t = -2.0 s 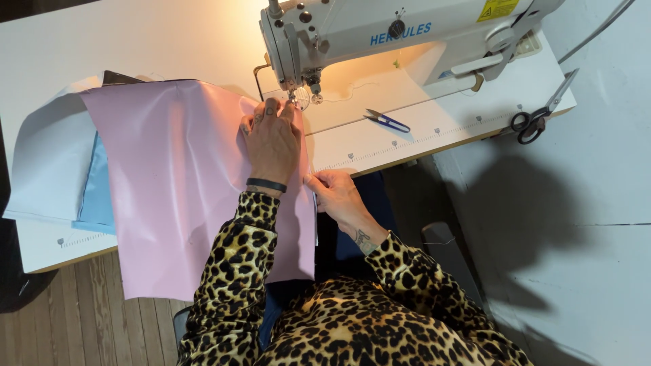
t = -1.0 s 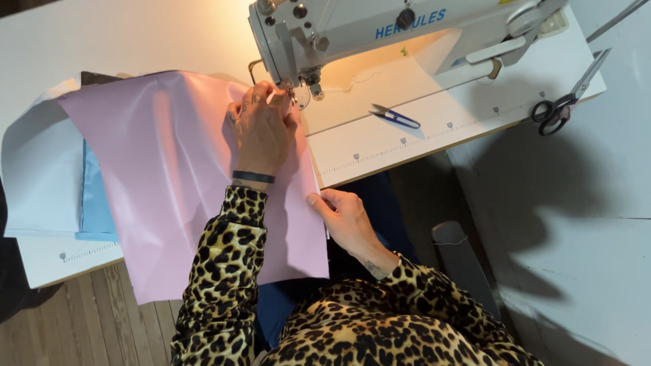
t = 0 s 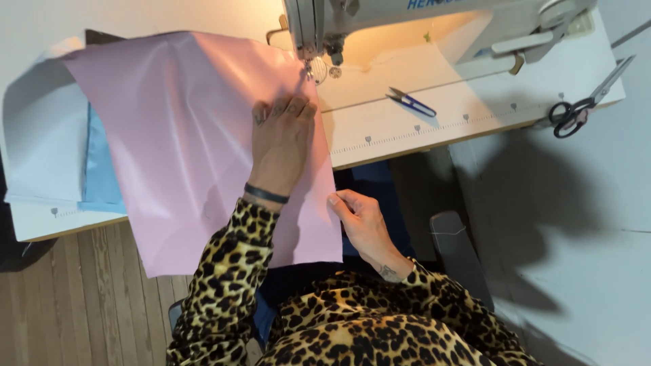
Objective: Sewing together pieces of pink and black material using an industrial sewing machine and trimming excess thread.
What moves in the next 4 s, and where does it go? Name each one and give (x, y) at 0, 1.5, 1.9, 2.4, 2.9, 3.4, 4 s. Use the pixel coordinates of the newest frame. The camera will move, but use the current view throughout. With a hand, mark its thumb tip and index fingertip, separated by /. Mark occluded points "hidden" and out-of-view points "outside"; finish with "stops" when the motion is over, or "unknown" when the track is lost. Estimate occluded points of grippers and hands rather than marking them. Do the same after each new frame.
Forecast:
pink, black and blue fabric piece: (198, 150) (196, 146) (197, 129) (193, 118) (193, 103) (195, 85) (190, 83)
left hand: (309, 120)/(312, 110) (305, 98)/(310, 87) (299, 80)/(302, 74) (290, 61)/(291, 65) (286, 44)/(285, 50) (286, 41)/(284, 44) (282, 33)/(280, 30)
right hand: (330, 197)/(325, 205) (337, 195)/(340, 207) (336, 183)/(335, 196) (338, 165)/(337, 176) (332, 147)/(336, 163) (329, 137)/(342, 160) (330, 129)/(342, 152)

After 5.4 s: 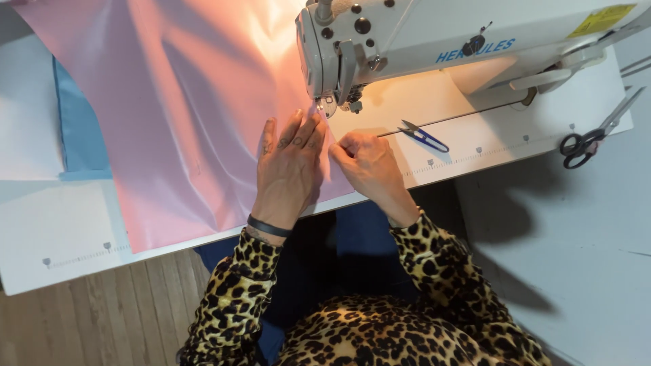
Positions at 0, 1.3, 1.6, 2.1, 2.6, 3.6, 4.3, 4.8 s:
pink, black and blue fabric piece: (193, 107) (190, 110) (189, 102) (187, 85) (188, 80) (184, 54) (176, 68) (161, 106)
left hand: (316, 155)/(320, 122) (308, 140)/(309, 123) (307, 131)/(311, 111) (300, 118)/(308, 97) (298, 111)/(308, 85) (298, 116)/(308, 90) (301, 111)/(302, 84) (304, 117)/(294, 83)
right hand: (333, 148)/(339, 158) (331, 161)/(323, 137) (328, 153)/(321, 130) (325, 142)/(319, 115) (394, 142)/(393, 131) (482, 105)/(508, 79) (472, 106)/(496, 87) (486, 124)/(509, 105)

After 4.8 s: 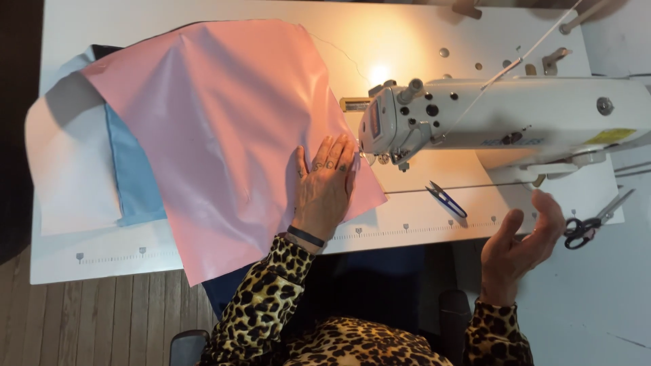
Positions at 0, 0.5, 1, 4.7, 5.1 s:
pink, black and blue fabric piece: (232, 137) (230, 149) (236, 150) (104, 258) (96, 268)
left hand: (353, 169)/(352, 139) (361, 168)/(354, 142) (361, 177)/(359, 145) (246, 323)/(229, 256) (234, 298)/(229, 270)
right hand: (513, 209)/(534, 197) outside outside (580, 193)/(584, 189) (460, 208)/(464, 209)

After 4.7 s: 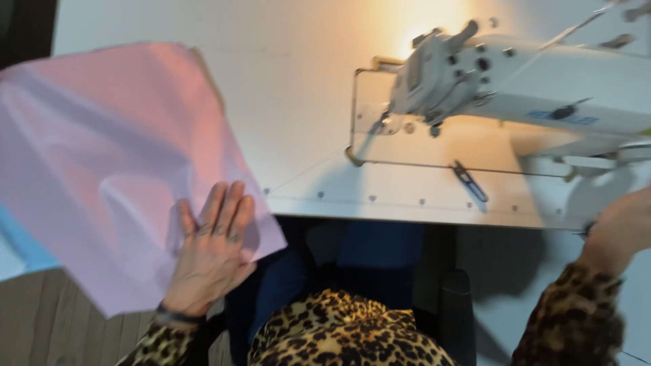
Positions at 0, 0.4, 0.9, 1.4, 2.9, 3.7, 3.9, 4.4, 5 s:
pink, black and blue fabric piece: (127, 173) (116, 182) (101, 194) (106, 188) (107, 187) (171, 192) (167, 223) (171, 174) (151, 60)
blue thread snips: (470, 182) (480, 174) (453, 164) (304, 201) (297, 191) (376, 153) (370, 148) (353, 137) (322, 207)
left hand: (255, 265)/(248, 193) (247, 237)/(246, 206) (253, 238)/(246, 205) (247, 240)/(246, 200) (258, 238)/(250, 201) (258, 271)/(290, 253) (229, 323)/(259, 302) (147, 299)/(181, 280) (120, 221)/(93, 198)
right hand: (621, 177)/(627, 173) (489, 179)/(492, 181) (444, 171)/(458, 170) (301, 211)/(286, 217) (281, 188)/(274, 199) (354, 165)/(352, 173) (333, 151)/(356, 123) (326, 139)/(320, 143) (297, 223)/(292, 220)

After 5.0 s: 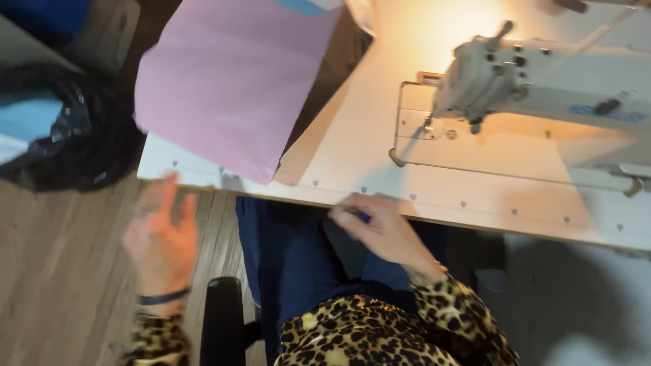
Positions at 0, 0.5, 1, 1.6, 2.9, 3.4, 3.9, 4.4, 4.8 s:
pink, black and blue fabric piece: (236, 71) (227, 99) (219, 98) (225, 102) (222, 110) (221, 115) (218, 120) (218, 119) (227, 106)
blue thread snips: (358, 215) (338, 202) (290, 167) (274, 173) (281, 178) (301, 193) (285, 219) (300, 231) (317, 219)
left hand: (191, 200)/(176, 177) (251, 206)/(255, 197) (253, 200)/(263, 199) (255, 204)/(261, 207) (259, 213)/(249, 210) (254, 215)/(268, 219) (258, 230)/(268, 237) (256, 231)/(266, 237) (141, 275)/(146, 273)
right hand: (339, 214)/(334, 214) (345, 198)/(339, 205) (276, 176)/(290, 182) (257, 181)/(273, 190) (286, 187)/(284, 201) (312, 178)/(317, 207) (292, 210)/(311, 233) (269, 214)/(292, 227) (311, 228)/(328, 226)

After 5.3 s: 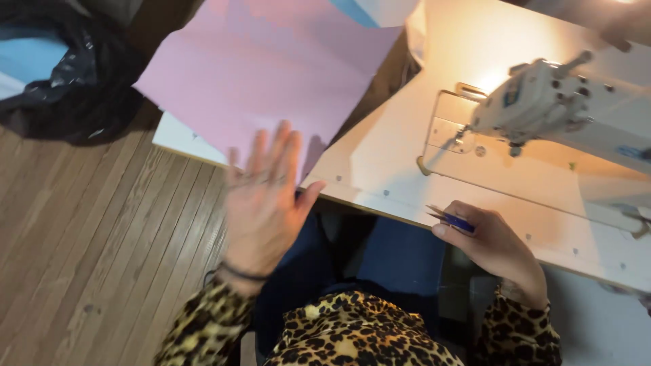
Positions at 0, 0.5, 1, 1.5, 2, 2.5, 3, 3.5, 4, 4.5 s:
pink, black and blue fabric piece: (270, 71) (302, 120) (292, 153) (259, 179) (232, 152) (263, 57) (330, 24) (305, 34) (306, 61) (313, 58)
blue thread snips: (453, 221) (577, 210) (583, 214) (583, 214) (583, 214) (583, 214) (583, 214) (567, 204) (564, 208) (365, 224)
left hand: (312, 181)/(290, 136) (361, 203)/(360, 184) (394, 61)/(390, 56) (395, 203)/(364, 135) (327, 212)/(351, 183) (301, 156)/(323, 147) (354, 141)/(341, 145) (312, 150)/(312, 146) (279, 172)/(283, 175) (268, 181)/(270, 185)
right hand: (438, 228)/(449, 233) (569, 218)/(595, 209) (507, 216)/(517, 207) (399, 173)/(425, 147) (372, 153)/(384, 135) (388, 151)/(387, 154) (327, 204)/(326, 207) (571, 210)/(592, 204) (569, 219)/(579, 225) (379, 211)/(368, 217)

